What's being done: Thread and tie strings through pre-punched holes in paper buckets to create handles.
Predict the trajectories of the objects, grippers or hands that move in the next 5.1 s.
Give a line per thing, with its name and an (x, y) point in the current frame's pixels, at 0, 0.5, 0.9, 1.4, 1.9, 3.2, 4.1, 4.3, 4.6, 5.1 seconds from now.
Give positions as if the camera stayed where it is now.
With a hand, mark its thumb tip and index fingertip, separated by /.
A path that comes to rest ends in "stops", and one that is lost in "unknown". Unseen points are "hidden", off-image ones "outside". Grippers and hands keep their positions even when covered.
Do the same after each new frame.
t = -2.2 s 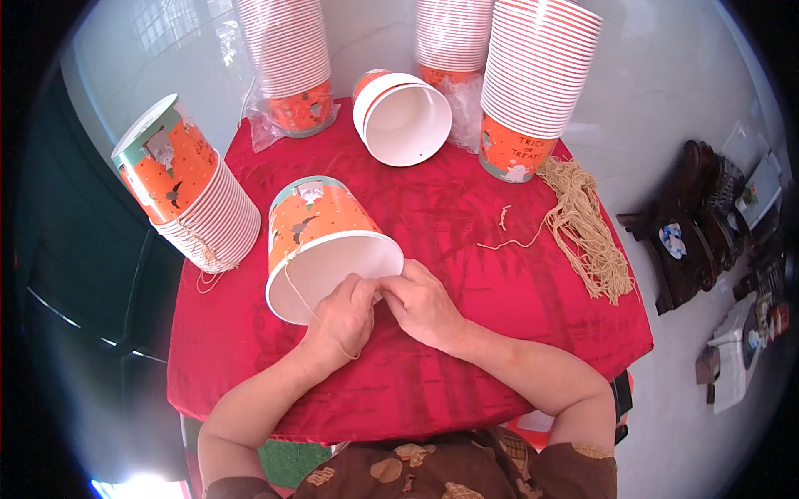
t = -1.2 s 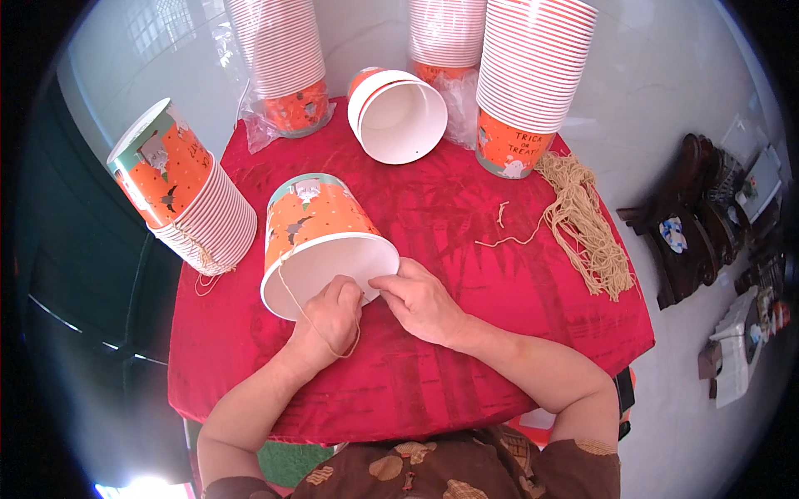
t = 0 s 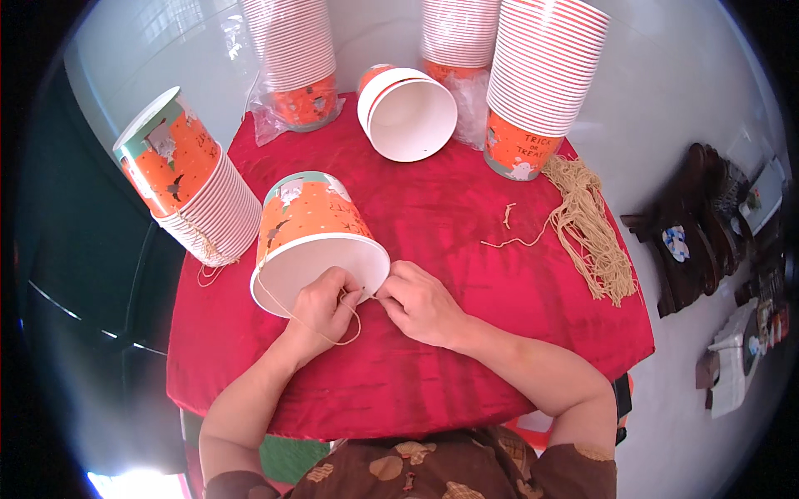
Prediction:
tan twine string: (317, 332) (317, 327) (311, 340) (312, 333) (324, 332) (334, 326) (335, 320) (348, 306) stops
left hand: (353, 293)/(350, 289) (345, 287)/(340, 286) (353, 298)/(348, 301) (366, 294)/(363, 300) (372, 306)/(370, 299) (372, 302)/(368, 297) (373, 298)/(370, 294) stops
right hand: (385, 300)/(385, 295) (393, 308)/(389, 304) (395, 308)/(384, 298) (397, 308)/(388, 301) (395, 306)/(396, 302) (386, 317)/(384, 310) (401, 299)/(406, 298) (411, 295)/(411, 295) (393, 291)/(398, 283) (389, 298)/(385, 288)

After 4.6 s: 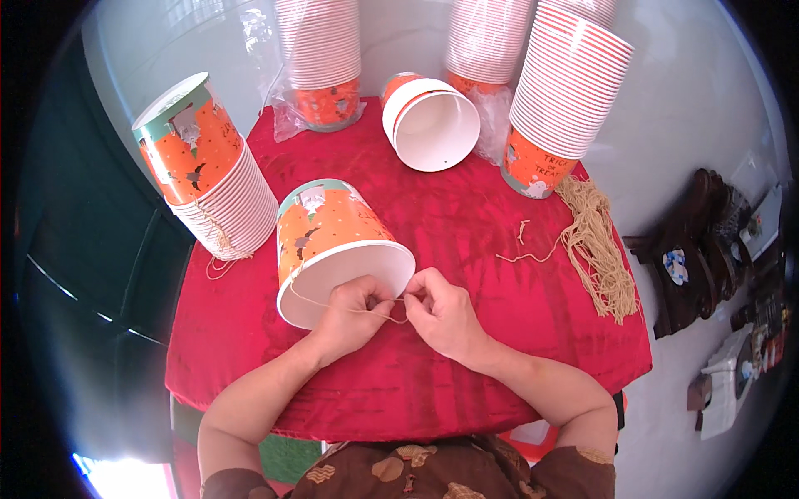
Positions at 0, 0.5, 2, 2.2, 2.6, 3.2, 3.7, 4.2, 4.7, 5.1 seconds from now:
tan twine string: (362, 312) (359, 311) (350, 320) stops
left hand: (388, 304)/(386, 302) (387, 299)/(385, 300) (382, 306)/(376, 303) (382, 309)/(379, 305) (383, 309)/(379, 307) (381, 305)/(377, 304) (381, 305)/(378, 302) (383, 311)/(379, 307) (379, 310)/(375, 310) (375, 307)/(370, 308)
right hand: (410, 297)/(415, 290) (404, 304)/(401, 294) (397, 302)/(402, 297) (399, 303)/(402, 297) (398, 305)/(397, 300) (397, 307)/(395, 299) (398, 306)/(398, 301) (397, 304)/(397, 302) (401, 309)/(401, 304) (406, 314)/(403, 307)

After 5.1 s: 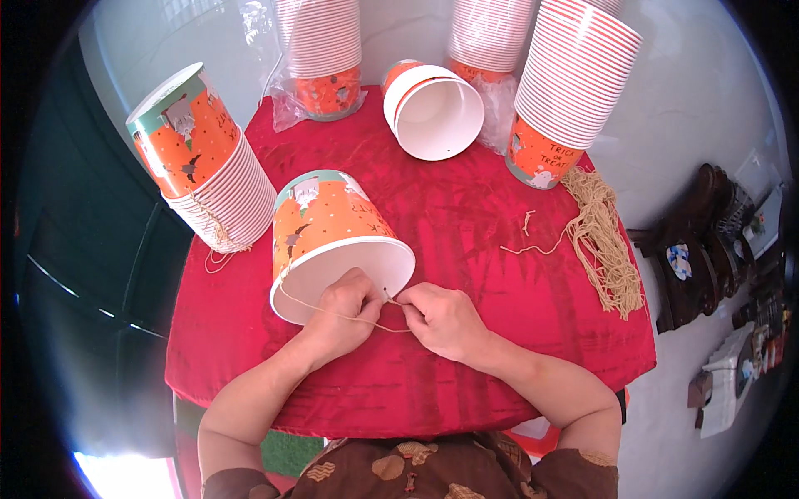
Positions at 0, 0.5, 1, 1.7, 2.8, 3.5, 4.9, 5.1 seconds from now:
orange Halloween paper bucket: (336, 243) (335, 243) (331, 244) (335, 240) (374, 213) (402, 242) (326, 199) (325, 191)
tan twine string: (350, 318) (353, 318) (349, 316) (352, 310) (382, 315) (433, 326) (375, 261) (376, 253)
left hand: (376, 301)/(371, 302) (371, 302)/(365, 302) (369, 301)/(363, 299) (372, 299)/(364, 297) (291, 231)/(354, 220) (342, 307)/(372, 241) (303, 251)/(308, 208) (308, 248)/(309, 205)
right hand: (408, 307)/(405, 301) (412, 308)/(408, 300) (415, 309)/(409, 302) (403, 299)/(404, 294) (440, 254)/(439, 274) (441, 262)/(431, 255) (374, 232)/(378, 250) (375, 214)/(389, 235)

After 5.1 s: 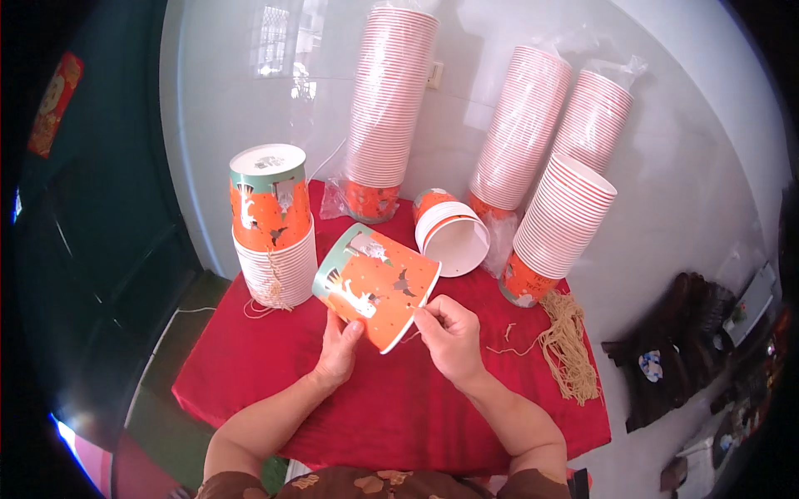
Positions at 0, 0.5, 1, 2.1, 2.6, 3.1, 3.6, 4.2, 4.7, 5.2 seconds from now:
orange Halloween paper bucket: (376, 287) (437, 315) (431, 324) (412, 321) (412, 319) (415, 319) (378, 309) (400, 289) (432, 310) (433, 311)
tan twine string: (409, 334) (487, 278) (468, 289) (461, 291) (460, 288) (460, 291) (409, 278) (417, 264) (437, 303) (432, 303)
left hand: (354, 323)/(349, 291) (339, 309)/(331, 288) (417, 344)/(427, 323) (397, 334)/(404, 330) (396, 333)/(394, 333) (394, 332)/(399, 329) (313, 258)/(356, 232) (398, 323)/(387, 234) (421, 355)/(424, 265) (427, 360)/(421, 271)
right hand: (414, 310)/(420, 325) (445, 317)/(453, 316) (433, 333)/(440, 332) (424, 337)/(426, 339) (425, 332)/(428, 336) (421, 349)/(429, 343) (440, 337)/(440, 333) (495, 275)/(491, 255) (443, 295)/(433, 291) (437, 303)/(440, 312)

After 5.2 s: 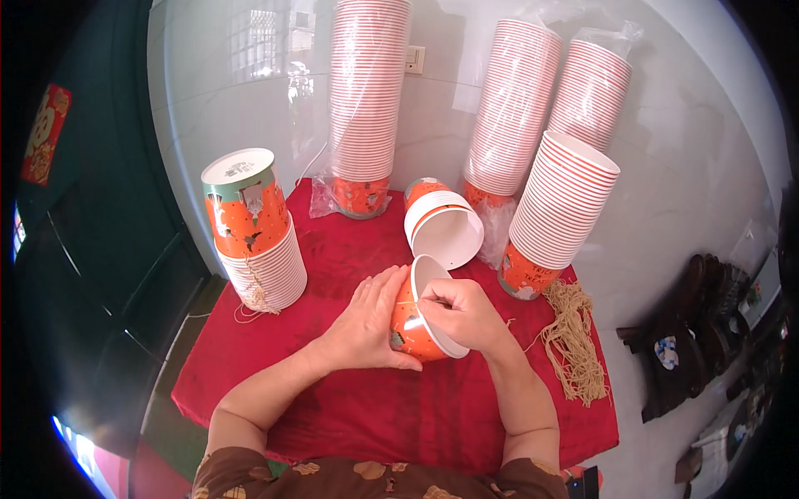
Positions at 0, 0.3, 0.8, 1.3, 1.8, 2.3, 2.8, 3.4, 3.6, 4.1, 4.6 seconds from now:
orange Halloween paper bucket: (417, 312) (407, 315) (403, 317) (398, 314) (403, 313) (399, 311) (384, 280) (384, 247) (389, 248) (385, 247) (386, 225)
tan twine string: (416, 303) (394, 311) (388, 324) (384, 320) (381, 319) (441, 300) (425, 277) (441, 241) (443, 240) (424, 293) (428, 282)
left hand: (415, 362)/(402, 268) (391, 337)/(387, 309) (368, 328)/(370, 324) (359, 328)/(357, 326) (356, 327)/(356, 327) (361, 311)/(362, 313) (339, 255)/(326, 281) (334, 253)/(333, 255) (340, 256)/(336, 259) (334, 256)/(328, 258) (342, 264)/(327, 264)
right hand: (420, 303)/(425, 312) (410, 314)/(413, 323) (400, 326)/(393, 331) (398, 319)/(392, 319) (396, 318)/(389, 321) (383, 335)/(387, 336) (396, 311)/(403, 311) (428, 285)/(439, 266) (423, 290)/(429, 282) (419, 294)/(438, 298) (430, 273)/(448, 281)

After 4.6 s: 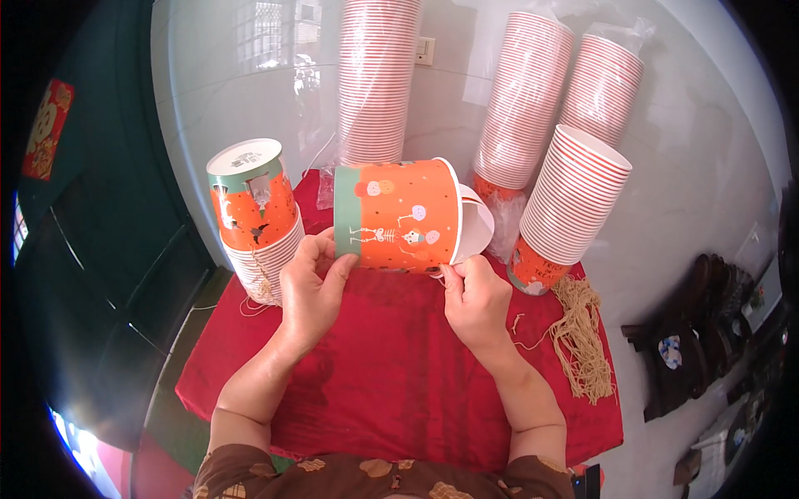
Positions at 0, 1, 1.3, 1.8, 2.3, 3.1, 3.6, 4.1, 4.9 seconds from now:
orange Halloween paper bucket: (397, 217) (377, 263) (386, 270) (371, 276) (353, 283) (365, 268) (374, 253) (309, 234) (162, 166)
tan twine string: (439, 277) (425, 315) (426, 330) (410, 344) (379, 368) (400, 390) (403, 337) (363, 323) (196, 207)
left hand: (351, 258)/(336, 257) (304, 220)/(309, 230) (308, 228)/(314, 237) (294, 217)/(300, 230) (282, 226)/(287, 231) (286, 219)/(305, 210) (363, 284)/(328, 208) (288, 273)/(248, 189) (135, 187)/(133, 167)
right hand: (442, 267)/(460, 276) (470, 253)/(479, 247) (453, 256)/(472, 246) (452, 269)/(465, 272) (429, 317)/(443, 309) (417, 307)/(413, 287) (423, 279)/(447, 242) (403, 296)/(410, 255) (408, 305)/(408, 298)

